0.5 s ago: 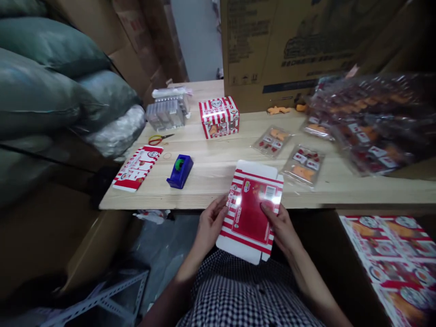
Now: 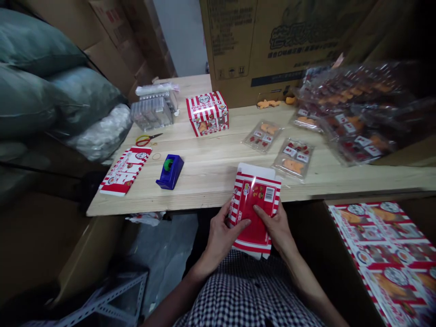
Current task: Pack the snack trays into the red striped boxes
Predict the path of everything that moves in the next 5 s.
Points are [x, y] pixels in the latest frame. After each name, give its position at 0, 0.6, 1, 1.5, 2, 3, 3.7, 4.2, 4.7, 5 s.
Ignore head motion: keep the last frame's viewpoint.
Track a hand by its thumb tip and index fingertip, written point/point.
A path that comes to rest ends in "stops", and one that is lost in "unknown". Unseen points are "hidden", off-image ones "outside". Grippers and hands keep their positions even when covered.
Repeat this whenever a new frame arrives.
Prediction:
flat red striped snack box: [255, 209] [255, 211] [251, 220] [248, 222] [244, 226] [241, 227] [239, 232] [237, 234] [242, 231] [243, 231]
left hand: [249, 220]/[239, 200] [244, 217]/[235, 200] [247, 226]/[236, 203] [245, 222]/[242, 210] [231, 208]/[232, 196] [222, 198]/[223, 192] [223, 199]/[224, 197] [224, 200]/[222, 209] [231, 195]/[228, 193] [233, 196]/[236, 189]
right hand: [256, 206]/[264, 193] [256, 211]/[259, 204] [249, 217]/[250, 210] [256, 217]/[253, 208] [253, 217]/[251, 208] [261, 202]/[257, 189] [253, 199]/[252, 199] [249, 201]/[249, 202] [256, 199]/[252, 190] [255, 197]/[250, 191]

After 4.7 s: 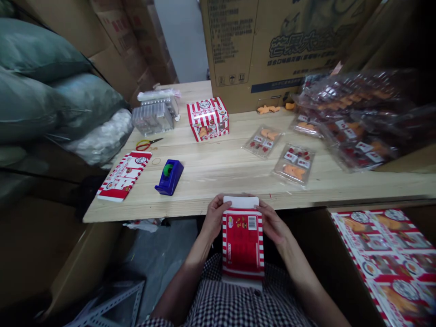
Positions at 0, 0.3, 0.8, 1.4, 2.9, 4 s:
flat red striped snack box: [243, 241] [244, 241] [247, 248] [246, 244] [248, 242] [252, 208]
left hand: [231, 203]/[228, 201] [233, 203]/[236, 196] [229, 210]/[239, 214] [238, 205]/[242, 206] [189, 194]/[181, 181] [162, 194]/[163, 195]
right hand: [257, 206]/[253, 197] [256, 205]/[251, 198] [262, 214]/[255, 213] [256, 208]/[250, 207] [256, 213]/[253, 207] [275, 201]/[277, 191]

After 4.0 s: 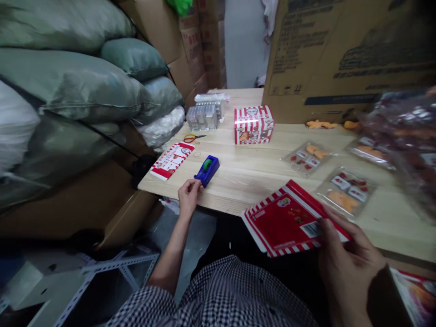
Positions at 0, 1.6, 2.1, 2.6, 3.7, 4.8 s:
flat red striped snack box: [290, 221] [257, 196] [263, 196] [261, 193] [269, 213] [268, 213]
clear wrapped snack tray: [346, 192] [348, 188] [348, 192] [271, 228] [220, 207] [218, 210]
left hand: [202, 181]/[202, 183] [249, 184]/[248, 178] [258, 183]/[256, 168] [244, 212]/[241, 207] [210, 200]/[205, 194] [210, 209]/[209, 199]
right hand: [322, 221]/[326, 211] [347, 197]/[383, 197] [367, 200]/[375, 197] [287, 225]/[282, 214] [256, 230]/[247, 195] [254, 227]/[248, 194]

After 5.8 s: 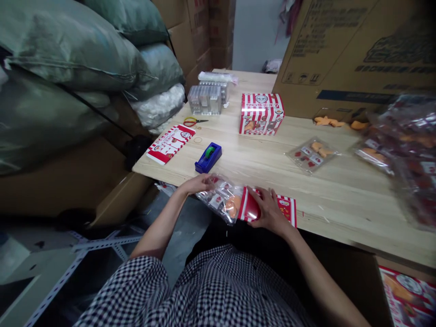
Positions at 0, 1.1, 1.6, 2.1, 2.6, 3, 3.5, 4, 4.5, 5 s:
flat red striped snack box: [268, 209] [273, 204] [271, 190] [291, 202] [288, 202] [286, 202] [287, 199] [269, 258] [271, 262] [271, 257]
clear wrapped snack tray: [221, 198] [236, 189] [263, 176] [294, 195] [291, 195] [287, 194] [290, 192] hidden hidden hidden
left hand: [215, 191]/[221, 183] [224, 182]/[224, 176] [257, 192]/[264, 171] [283, 203]/[285, 181] [285, 193]/[283, 180] [269, 185]/[274, 182] [274, 182]/[279, 183] [264, 220]/[267, 215] [264, 224]/[271, 222] [269, 220]/[273, 224]
right hand: [250, 220]/[248, 188] [253, 214]/[259, 183] [254, 200]/[292, 173] [318, 201]/[310, 192] [310, 197]/[312, 199] [306, 196]/[310, 196] [326, 197]/[316, 191] [306, 250]/[302, 232] [301, 238]/[288, 233] [293, 232]/[283, 230]

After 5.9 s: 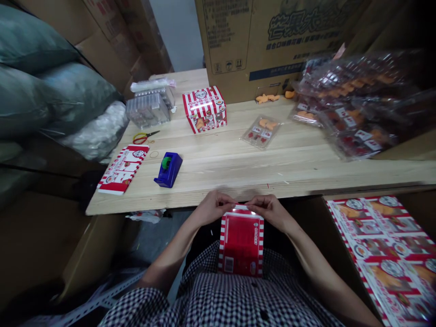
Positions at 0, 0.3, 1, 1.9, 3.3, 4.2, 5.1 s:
flat red striped snack box: [241, 241] [242, 241] [242, 244] [242, 242] [243, 241] [246, 241] [245, 228]
left hand: [235, 207]/[241, 207] [238, 206]/[241, 208] [230, 221]/[241, 209] [237, 210]/[240, 212] [253, 217]/[259, 214] [237, 214]/[242, 207] [159, 173]/[160, 178]
right hand: [247, 207]/[246, 209] [246, 208]/[249, 209] [258, 219]/[249, 211] [255, 213]/[248, 208] [260, 221]/[257, 206] [260, 218]/[256, 211] [258, 219]/[255, 208]

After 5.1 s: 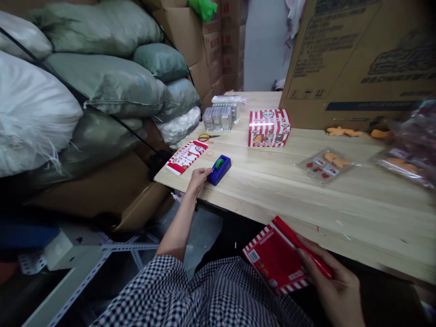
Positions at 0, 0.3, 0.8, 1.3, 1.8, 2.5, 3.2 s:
flat red striped snack box: [283, 257] [280, 251] [282, 236] [283, 241] [283, 249] [303, 235] outside
left hand: [214, 169]/[212, 173] [211, 177]/[209, 180] [242, 203]/[245, 200] [280, 232]/[267, 210] [281, 234]/[280, 223] [294, 276]/[315, 282] [286, 225]/[295, 209]
right hand: [302, 256]/[300, 243] [297, 248]/[298, 235] [292, 245]/[293, 239] [286, 251]/[287, 248] [296, 239]/[289, 226] [371, 287]/[340, 267] unknown

